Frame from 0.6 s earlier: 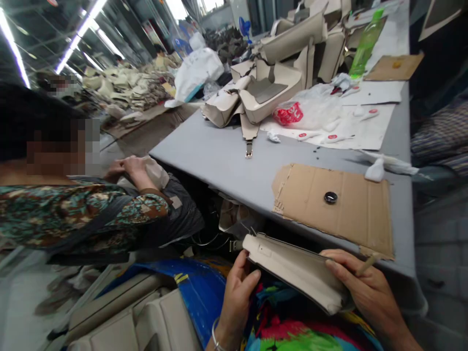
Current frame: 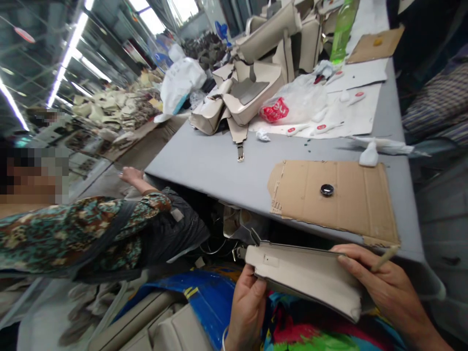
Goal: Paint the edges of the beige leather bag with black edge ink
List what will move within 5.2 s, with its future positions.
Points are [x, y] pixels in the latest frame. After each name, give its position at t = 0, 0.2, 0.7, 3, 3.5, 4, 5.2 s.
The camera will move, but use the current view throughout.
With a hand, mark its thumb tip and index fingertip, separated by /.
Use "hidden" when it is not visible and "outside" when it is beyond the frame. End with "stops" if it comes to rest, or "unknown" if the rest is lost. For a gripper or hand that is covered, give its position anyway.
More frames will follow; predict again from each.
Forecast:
beige leather bag: [307, 277] [305, 277] [310, 283] [282, 261] [297, 267] [315, 271] [313, 268]
thin wooden stick: [385, 258] [376, 263] [391, 288] hidden hidden [392, 205] [389, 192]
left hand: [263, 275]/[260, 253] [258, 272]/[258, 254] [265, 273]/[266, 258] [269, 256]/[276, 258] [277, 257]/[284, 258] [281, 251]/[285, 253] [283, 235]/[288, 239]
right hand: [341, 261]/[333, 254] [339, 263]/[330, 258] [347, 275]/[338, 269] unknown

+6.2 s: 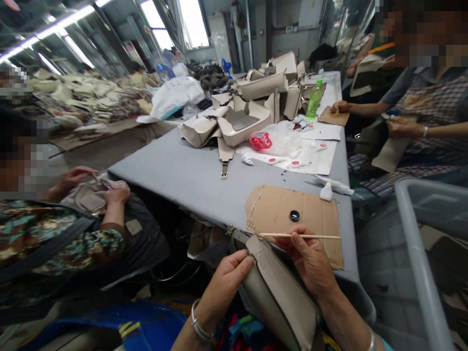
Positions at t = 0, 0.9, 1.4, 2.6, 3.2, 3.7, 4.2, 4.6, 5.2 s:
beige leather bag: [279, 292] [282, 292] [283, 289] [287, 269] [282, 289] [276, 295] [269, 303] [251, 291] [256, 295]
thin wooden stick: [298, 236] [316, 259] [311, 257] [316, 241] [309, 241] [308, 278] [295, 287] [273, 281] [270, 271]
left hand: [253, 258]/[262, 260] [259, 258]/[260, 265] [262, 253]/[262, 263] [270, 236]/[264, 248] [258, 251]/[257, 264] [253, 263]/[252, 275] [246, 265]/[245, 277] [235, 283]/[234, 298] [238, 289]/[237, 274]
right hand: [292, 234]/[291, 235] [297, 257]/[295, 258] [290, 256]/[288, 255] [297, 236]/[295, 244] [291, 243]/[289, 250] [285, 260]/[275, 246] [275, 288]/[274, 253] [266, 265]/[252, 262] [265, 261]/[249, 264]

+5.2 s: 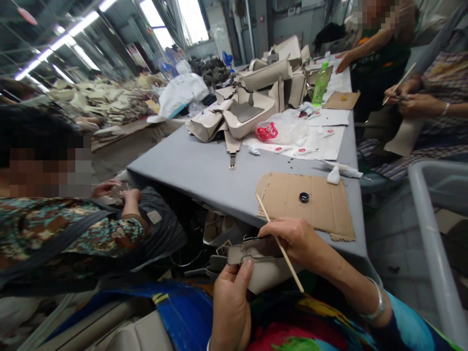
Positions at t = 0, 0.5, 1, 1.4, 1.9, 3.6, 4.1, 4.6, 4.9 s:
beige leather bag: [268, 263] [269, 267] [274, 265] [274, 266] [263, 273] [262, 279] [260, 288] [262, 283] [259, 283]
thin wooden stick: [280, 244] [272, 250] [277, 251] [277, 253] [271, 265] [296, 242] [286, 237] stops
left hand: [252, 258]/[250, 248] [261, 259]/[261, 257] [265, 259]/[264, 253] [262, 259]/[263, 253] [191, 279]/[212, 272] unknown
right hand: [274, 236]/[260, 238] [272, 250]/[268, 251] [272, 248]/[266, 247] [273, 249]/[266, 248] [261, 262]/[254, 261] [284, 247]/[277, 233] [273, 241]/[270, 231] [274, 237]/[271, 232] [273, 237]/[270, 231]

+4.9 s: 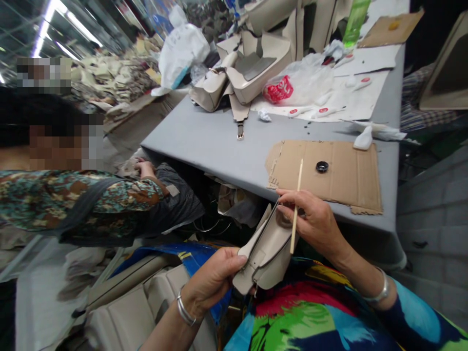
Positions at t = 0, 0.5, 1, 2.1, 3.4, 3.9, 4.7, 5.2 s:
beige leather bag: [266, 252] [265, 247] [266, 249] [266, 246] hidden hidden [267, 230] [254, 227]
thin wooden stick: [297, 207] [297, 207] [297, 206] [299, 208] [377, 181] [361, 180] [381, 178] [382, 176]
right hand: [282, 208]/[278, 203] [282, 208]/[278, 203] [283, 208]/[279, 203] [285, 208]/[281, 204] [349, 173]/[343, 172] [341, 175]/[332, 173] [347, 170]/[347, 166] [347, 166]/[345, 159]

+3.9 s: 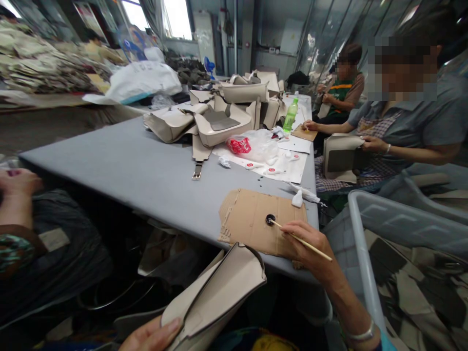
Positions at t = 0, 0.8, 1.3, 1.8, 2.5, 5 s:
beige leather bag: hidden [214, 311] [197, 306] [204, 306] [200, 318] [201, 302]
thin wooden stick: [301, 240] [313, 239] [315, 241] outside outside [317, 300]
right hand: [287, 234]/[281, 231] [291, 230]/[291, 225] [292, 229]/[290, 222] outside outside [298, 292]/[297, 279]

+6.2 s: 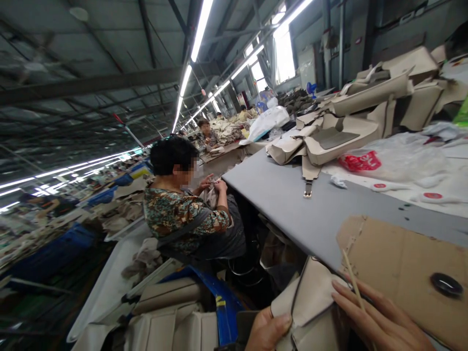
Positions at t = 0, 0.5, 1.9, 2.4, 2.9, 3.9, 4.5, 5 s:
beige leather bag: [311, 310] [300, 309] [292, 317] [283, 314] [291, 315] outside outside outside
thin wooden stick: [355, 288] [336, 293] [327, 304] [331, 304] [349, 320] outside outside outside
left hand: [288, 316]/[300, 305] [274, 319]/[288, 310] unknown
right hand: [360, 333]/[336, 295] [346, 312]/[318, 289] [333, 313]/[309, 297] [325, 305]/[304, 286] [334, 345]/[322, 320] outside [380, 347]/[376, 337] outside

